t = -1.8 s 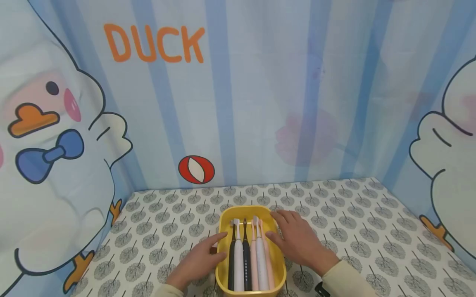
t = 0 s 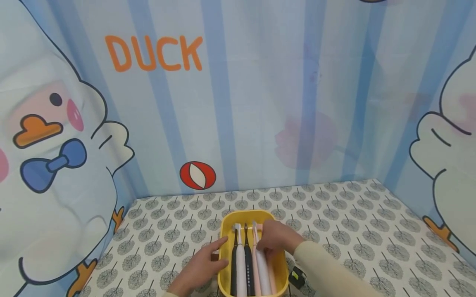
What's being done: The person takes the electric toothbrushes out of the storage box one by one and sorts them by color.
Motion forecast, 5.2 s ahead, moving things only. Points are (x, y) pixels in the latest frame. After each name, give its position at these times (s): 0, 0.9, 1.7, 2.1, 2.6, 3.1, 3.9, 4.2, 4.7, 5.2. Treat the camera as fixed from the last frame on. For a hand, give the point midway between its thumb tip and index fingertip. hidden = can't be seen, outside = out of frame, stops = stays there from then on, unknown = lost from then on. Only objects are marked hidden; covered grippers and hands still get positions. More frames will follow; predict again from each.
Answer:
white electric toothbrush: (262, 261) (258, 258) (262, 241) (278, 207) (291, 200) (293, 206) stops
right hand: (260, 241) (257, 243) (259, 222) (276, 193) (287, 190) (289, 196) (292, 195) (288, 187) (252, 210) (243, 234)

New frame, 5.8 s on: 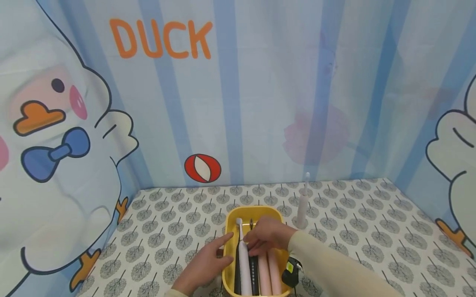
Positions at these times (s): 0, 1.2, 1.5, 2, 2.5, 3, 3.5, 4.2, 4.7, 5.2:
white electric toothbrush: (244, 257) (243, 255) (247, 247) (267, 224) (303, 214) (314, 219) (310, 225) stops
right hand: (244, 234) (240, 237) (245, 223) (267, 200) (299, 195) (309, 201) (305, 211) (305, 215) (310, 214) (296, 217)

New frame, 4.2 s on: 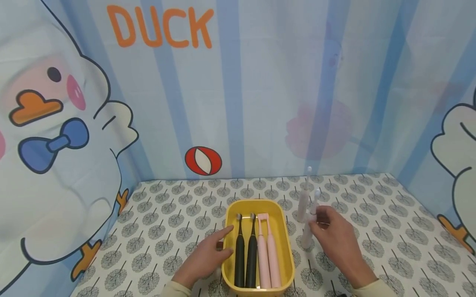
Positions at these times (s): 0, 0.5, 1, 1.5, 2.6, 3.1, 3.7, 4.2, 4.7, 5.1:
right hand: (305, 210) (311, 209) (296, 212) (270, 216) (269, 229) unknown

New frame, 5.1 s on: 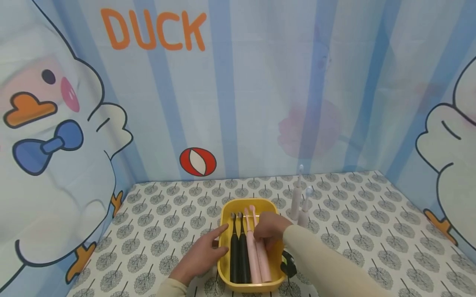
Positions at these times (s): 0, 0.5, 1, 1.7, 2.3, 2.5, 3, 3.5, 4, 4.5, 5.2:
pink electric toothbrush: (261, 247) (258, 244) (258, 238) (265, 222) (310, 232) (327, 221) (334, 200) (332, 196) stops
right hand: (258, 229) (257, 229) (255, 224) (262, 207) (302, 215) (319, 207) (327, 188) (326, 187) (324, 188) (325, 190) (337, 180)

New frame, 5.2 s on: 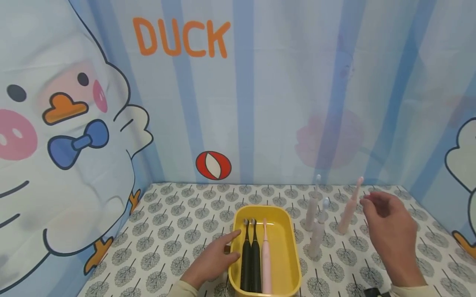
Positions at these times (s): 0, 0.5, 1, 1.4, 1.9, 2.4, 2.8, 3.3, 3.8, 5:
pink electric toothbrush: (266, 257) (266, 257) (266, 257) (266, 257) (265, 257) (264, 256) (264, 256) (262, 255) (260, 250) (280, 237)
right hand: (357, 191) (296, 204) (268, 225) (267, 238) (265, 239) (261, 242) (262, 239) (259, 240) (257, 235) (276, 217)

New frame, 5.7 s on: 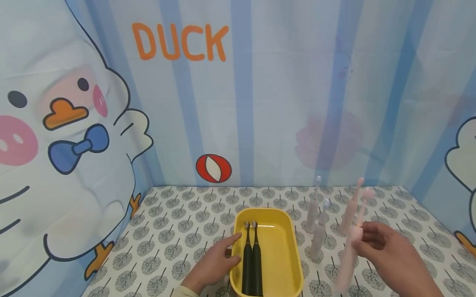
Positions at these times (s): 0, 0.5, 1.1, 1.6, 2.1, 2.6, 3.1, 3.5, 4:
pink electric toothbrush: (353, 245) (360, 236) stops
right hand: (343, 225) (353, 220) (352, 220) (354, 225) (370, 224) (360, 224) (300, 214) (267, 215) (262, 227)

